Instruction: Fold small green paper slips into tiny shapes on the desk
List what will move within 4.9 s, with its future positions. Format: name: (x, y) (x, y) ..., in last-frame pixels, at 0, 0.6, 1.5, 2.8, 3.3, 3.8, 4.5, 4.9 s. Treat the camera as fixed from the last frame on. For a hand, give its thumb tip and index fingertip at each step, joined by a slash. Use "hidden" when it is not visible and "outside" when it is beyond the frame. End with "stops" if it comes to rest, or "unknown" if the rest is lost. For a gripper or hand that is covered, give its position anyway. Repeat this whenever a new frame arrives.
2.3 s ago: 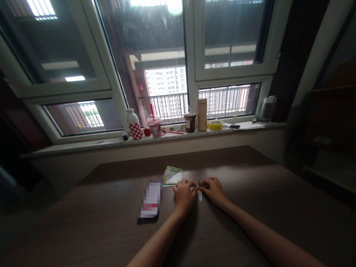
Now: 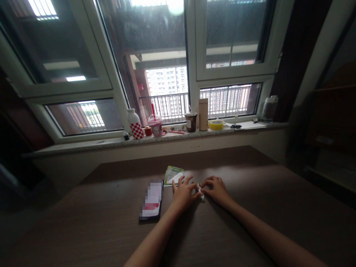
left hand: (201, 195)/(198, 191) (202, 192)/(201, 187) (202, 192)/(197, 181) (202, 192)/(198, 181) (202, 192)/(202, 187) (202, 192)/(200, 187) (201, 192)/(197, 181) (200, 193)/(199, 183)

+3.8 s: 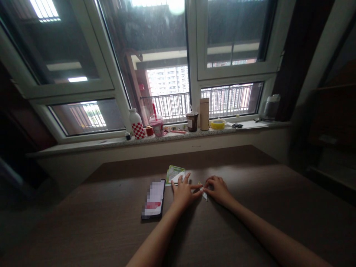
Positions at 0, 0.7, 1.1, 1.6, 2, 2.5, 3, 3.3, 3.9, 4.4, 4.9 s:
right hand: (203, 189)/(205, 188) (203, 189)/(205, 188) (203, 188)/(202, 187) (203, 188)/(202, 186) (203, 192)/(202, 187) (206, 197)/(203, 188) (205, 190)/(202, 190) stops

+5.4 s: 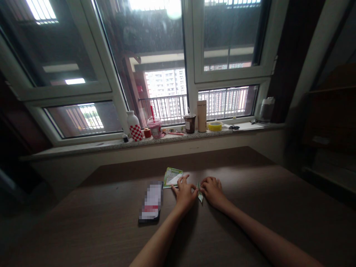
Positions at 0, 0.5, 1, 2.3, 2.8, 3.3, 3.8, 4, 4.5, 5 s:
left hand: (197, 190)/(197, 191) (197, 190)/(196, 192) (197, 190)/(196, 189) (197, 190)/(196, 191) (198, 189)/(196, 190) (197, 188)/(193, 181) (198, 189)/(196, 184) (197, 188)/(195, 187) stops

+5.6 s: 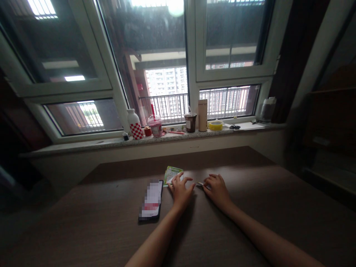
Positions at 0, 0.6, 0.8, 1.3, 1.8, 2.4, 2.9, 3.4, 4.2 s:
small folded green paper slip: (201, 185) (198, 191) (199, 192) (199, 192) (199, 192) (199, 192) (199, 192) (199, 188) (198, 187)
left hand: (193, 184)/(192, 181) (195, 187)/(195, 187) (195, 187)/(195, 187) (197, 189)/(197, 188) (197, 189)/(197, 188) (197, 191)/(198, 188) (197, 191)/(197, 189) (198, 194)/(199, 191) (197, 189)/(198, 190)

